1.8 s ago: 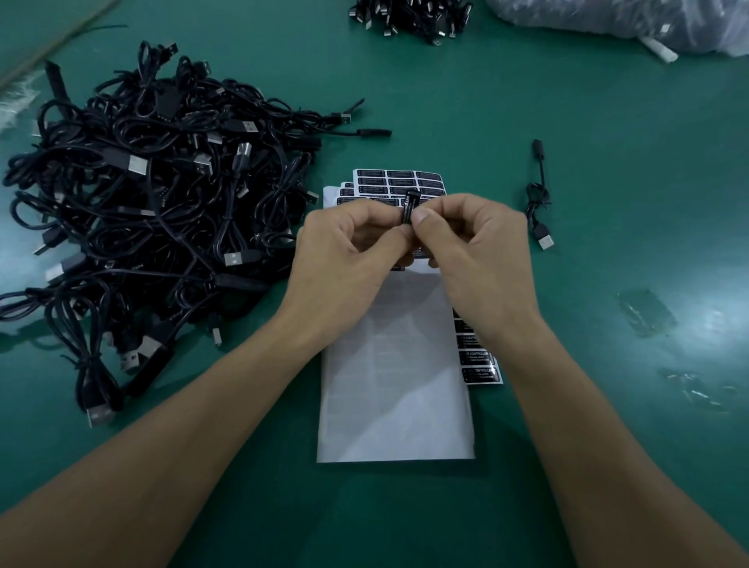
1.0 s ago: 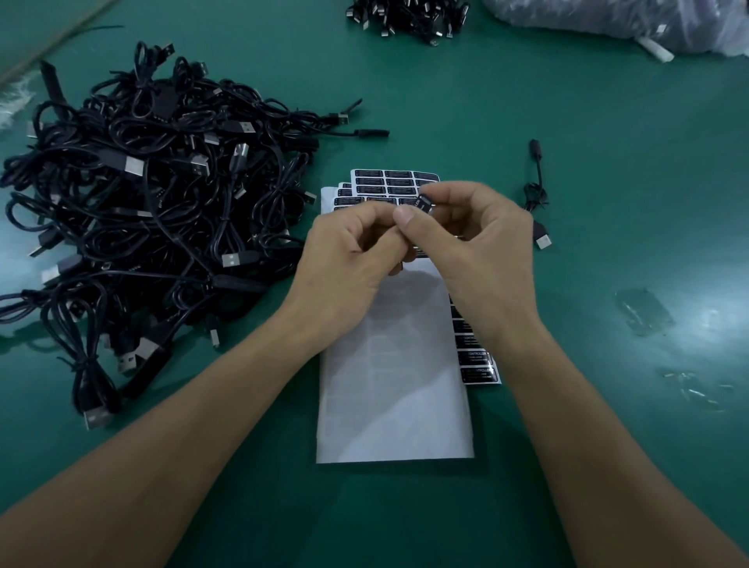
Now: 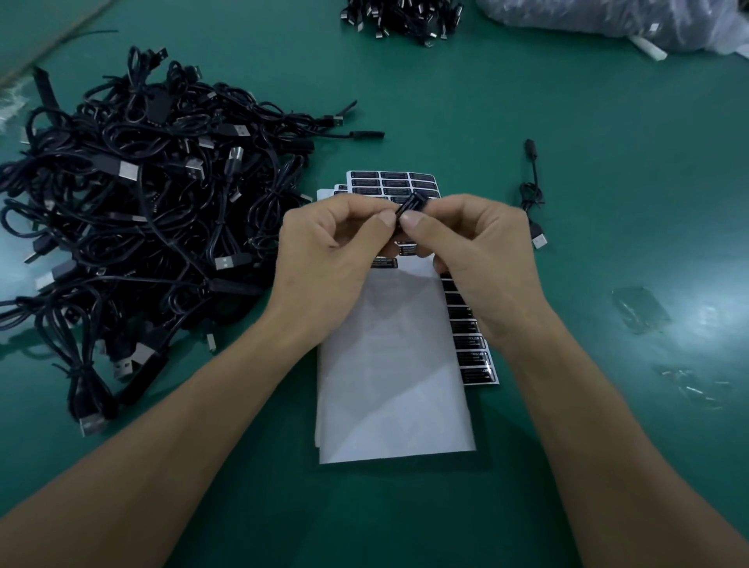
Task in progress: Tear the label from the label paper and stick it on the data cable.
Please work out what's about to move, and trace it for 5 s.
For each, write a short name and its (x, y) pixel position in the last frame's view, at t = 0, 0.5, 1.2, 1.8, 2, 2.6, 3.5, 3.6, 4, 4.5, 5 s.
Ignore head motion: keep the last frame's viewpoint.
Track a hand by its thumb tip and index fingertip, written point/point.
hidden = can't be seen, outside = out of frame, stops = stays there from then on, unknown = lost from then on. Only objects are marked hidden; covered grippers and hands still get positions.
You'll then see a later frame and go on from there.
black USB cable: (405, 211) (353, 138) (504, 182) (496, 186) stops
black USB cable: hidden hidden hidden hidden hidden hidden (272, 126) (275, 116) (345, 160) (320, 180) (389, 224)
small black label: (412, 204) (376, 91) (529, 133) (494, 154) stops
small black label: hidden hidden (342, 262) (342, 262) (342, 262) (342, 262) (342, 262) (342, 262) (342, 262) (342, 262) (360, 260)
left hand: (386, 216)/(401, 211) (346, 148)/(352, 141) (306, 153)/(318, 167) (303, 228)/(277, 198) (301, 230)/(286, 210) (271, 187)/(259, 189) (252, 106)/(244, 119) (252, 110)/(242, 120) (337, 166)/(331, 168) (273, 178)/(258, 163) (379, 220)/(369, 237)
right hand: (406, 218)/(413, 227) (348, 256)/(356, 205) (498, 190)/(506, 143) (508, 192)/(512, 179) (461, 214)/(461, 200) (427, 232)/(422, 221) (411, 231)/(411, 226) (409, 232)/(413, 219) (414, 223)/(420, 202) (419, 215)/(402, 212) (406, 209)/(403, 197)

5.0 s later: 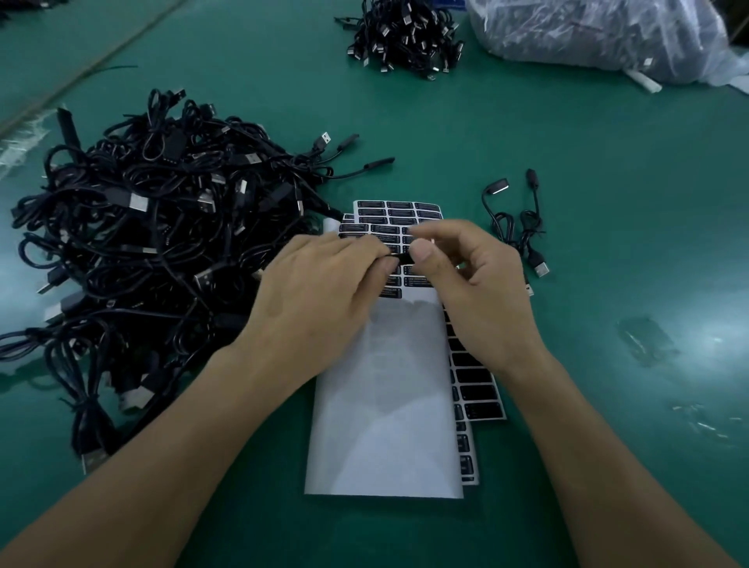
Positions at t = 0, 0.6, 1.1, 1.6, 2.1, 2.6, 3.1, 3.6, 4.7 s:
black USB cable: (396, 256) (362, 236) (368, 243) (369, 243) (369, 246) (365, 244) (364, 240) (322, 217) (365, 224)
partly used label sheet: (384, 345) (431, 339) (422, 334) (394, 337) (394, 333) (393, 337) (392, 335) (404, 340) (406, 349)
small black label: (391, 293) (415, 288) (403, 279) hidden hidden hidden (390, 274) (380, 268) (405, 238)
small black label: (366, 290) (387, 289) hidden hidden hidden hidden hidden hidden hidden
left hand: (386, 253)/(376, 268) (380, 249)/(360, 266) (422, 288)/(380, 263) (412, 287)/(370, 267) (409, 282)/(368, 273) (395, 280)/(353, 275) (399, 282)/(359, 275) (359, 255)/(327, 259) (349, 232)/(366, 265)
right hand: (412, 242)/(410, 232) (422, 281)/(443, 241) (429, 264)/(445, 290) (418, 264)/(421, 259) (409, 275)/(421, 253) (407, 277)/(423, 256) (408, 276)/(426, 258) (423, 283)/(438, 246) (405, 246)/(407, 258)

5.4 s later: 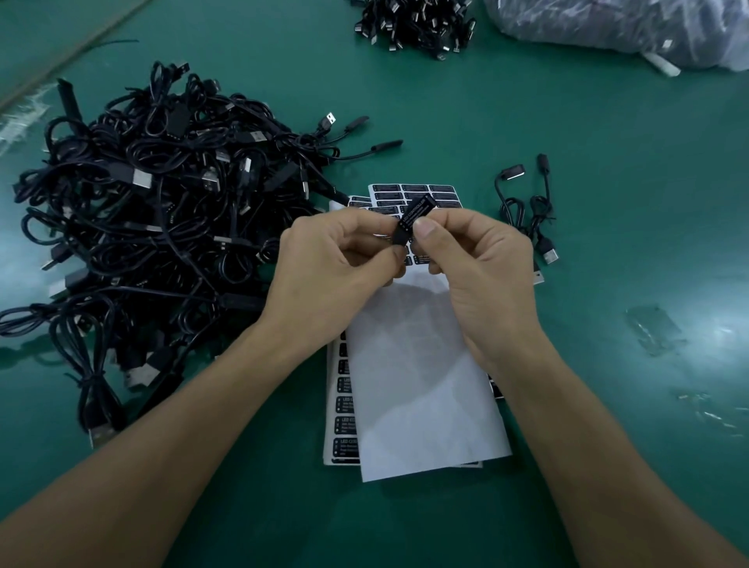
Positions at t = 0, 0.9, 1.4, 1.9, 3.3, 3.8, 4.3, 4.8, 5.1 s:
black USB cable: (403, 232) (402, 239) (405, 239) (406, 236) (409, 242) (394, 258) (379, 275) (547, 237) (551, 207)
small black label: (418, 212) (412, 224) (413, 223) (412, 223) (414, 236) (365, 198) (297, 145) (576, 181) (581, 185)
left hand: (403, 249)/(407, 230) (407, 250)/(406, 234) (405, 252)/(404, 237) (404, 249)/(402, 238) (413, 249)/(413, 249) unknown
right hand: (418, 225)/(415, 228) (412, 233)/(408, 241) (415, 233)/(406, 240) (414, 232)/(406, 240) (428, 212)/(415, 239) (345, 275)/(360, 265) (359, 263)/(366, 255) (587, 192)/(588, 182) (534, 214)/(571, 184)

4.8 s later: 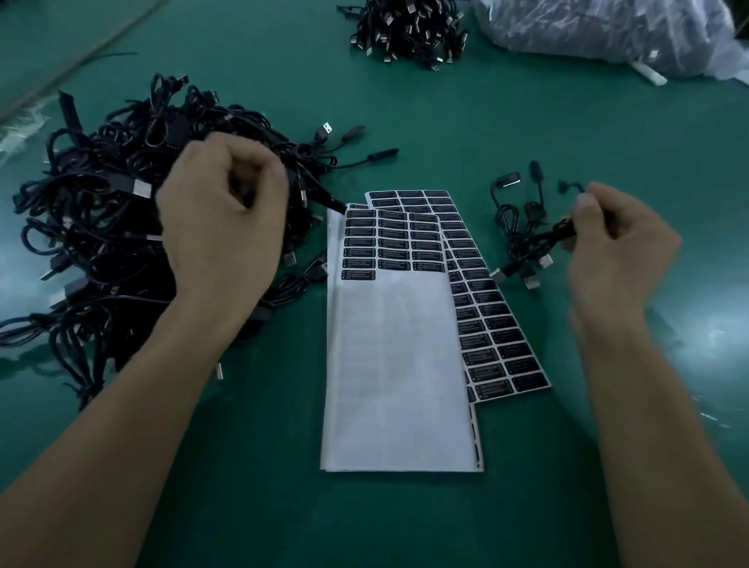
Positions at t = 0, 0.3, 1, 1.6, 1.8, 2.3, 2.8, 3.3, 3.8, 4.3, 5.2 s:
black USB cable: (542, 242) (540, 219) stops
black USB cable: hidden hidden (315, 157) (424, 220) (443, 230) (418, 212) (390, 213) (357, 261) (401, 243) (356, 208) (373, 220)
partly used label sheet: (396, 327) (396, 327) (396, 327) (396, 327) (396, 327) (396, 327) (396, 327) (396, 327) (396, 327) (425, 305) (420, 307)
small black label: (569, 187) (574, 192) (586, 204) stops
small black label: (358, 275) (358, 275) (358, 275) (358, 275) (358, 275) (358, 275) (358, 275) (358, 275) (378, 270) (395, 265) (391, 266)
left hand: (272, 159)/(278, 168) (310, 230)/(284, 179) (307, 152)/(313, 145) (433, 253)/(447, 248) (429, 267)/(454, 266) (366, 217)/(356, 187) (378, 208)/(368, 207) (325, 195)/(302, 234) (387, 236)/(377, 251) (384, 244)/(349, 250) (414, 276)/(373, 254)
right hand: (580, 198)/(581, 189) (529, 220)/(565, 190) (493, 232)/(513, 203) (419, 264)/(412, 205) (444, 243)/(431, 235) (451, 236)/(432, 218) (453, 214)/(462, 220) (431, 229)/(430, 244) (426, 239)/(439, 215) (420, 279)/(455, 206) (420, 273)/(450, 180)

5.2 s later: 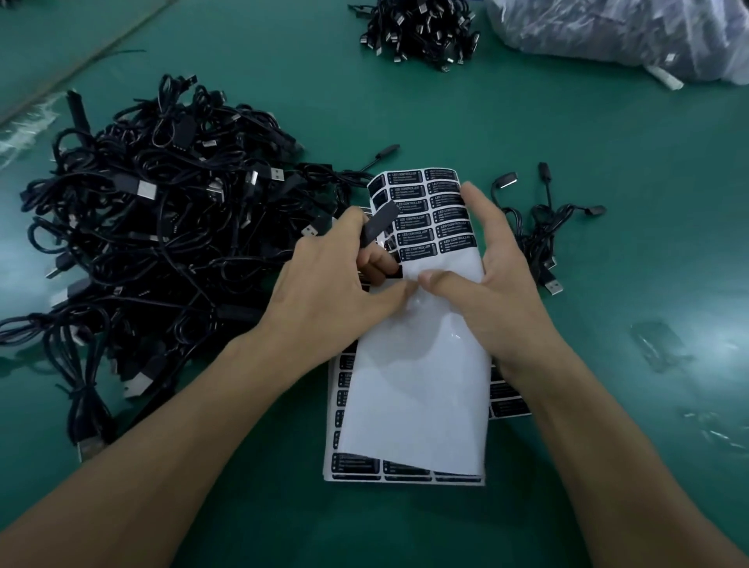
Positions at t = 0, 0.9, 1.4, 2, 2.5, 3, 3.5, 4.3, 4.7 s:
black USB cable: (377, 225) (381, 231) (383, 228) (393, 236) (336, 195) (351, 208) (349, 207) (409, 231) (413, 241)
partly used label sheet: (423, 316) (421, 315) (416, 313) (416, 314) (416, 322) (402, 343) stops
small black label: (394, 273) (399, 271) (396, 267) (397, 267) (384, 270) (401, 270) (402, 267) (425, 224) (426, 227)
left hand: (418, 283)/(377, 259) (418, 278)/(373, 267) (410, 275)/(373, 269) (401, 270)/(372, 271) (362, 246)/(328, 247) (388, 261)/(340, 254) (390, 259)/(343, 254) (388, 227)/(395, 238) (411, 259)/(437, 226)
right hand: (424, 279)/(457, 185) (405, 274)/(429, 238) (416, 271)/(425, 245) (417, 273)/(423, 250) (408, 279)/(446, 226) (392, 274)/(404, 267) (399, 272)/(402, 268) (425, 232)/(420, 234) (431, 236)/(424, 237)

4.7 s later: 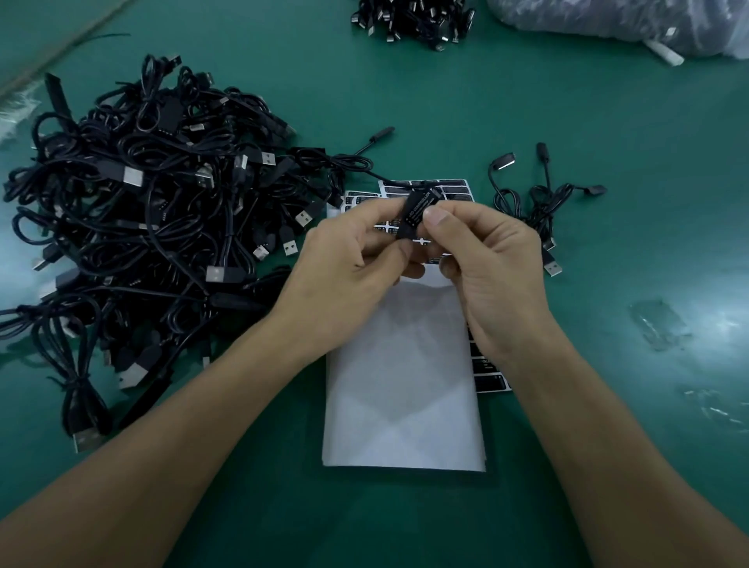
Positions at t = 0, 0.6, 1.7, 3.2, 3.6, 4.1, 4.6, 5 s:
black USB cable: (408, 224) (405, 227) (406, 225) (406, 225) (411, 213) (372, 242) (376, 251) (385, 247)
small black label: (421, 208) (413, 215) (412, 214) (423, 211) (415, 209) (378, 169) (379, 179) (448, 189)
left hand: (407, 243)/(433, 208) (410, 244)/(419, 219) (406, 239)/(418, 235) (411, 242)/(423, 241) (411, 223)/(415, 234) (383, 181)/(377, 192) (363, 191)/(382, 182) (357, 188)/(379, 170)
right hand: (427, 218)/(420, 219) (417, 222)/(408, 228) (418, 225)/(410, 229) (408, 216)/(414, 225) (445, 200)/(420, 242) (341, 287)/(349, 271) (352, 276)/(355, 288) (361, 263)/(360, 275)

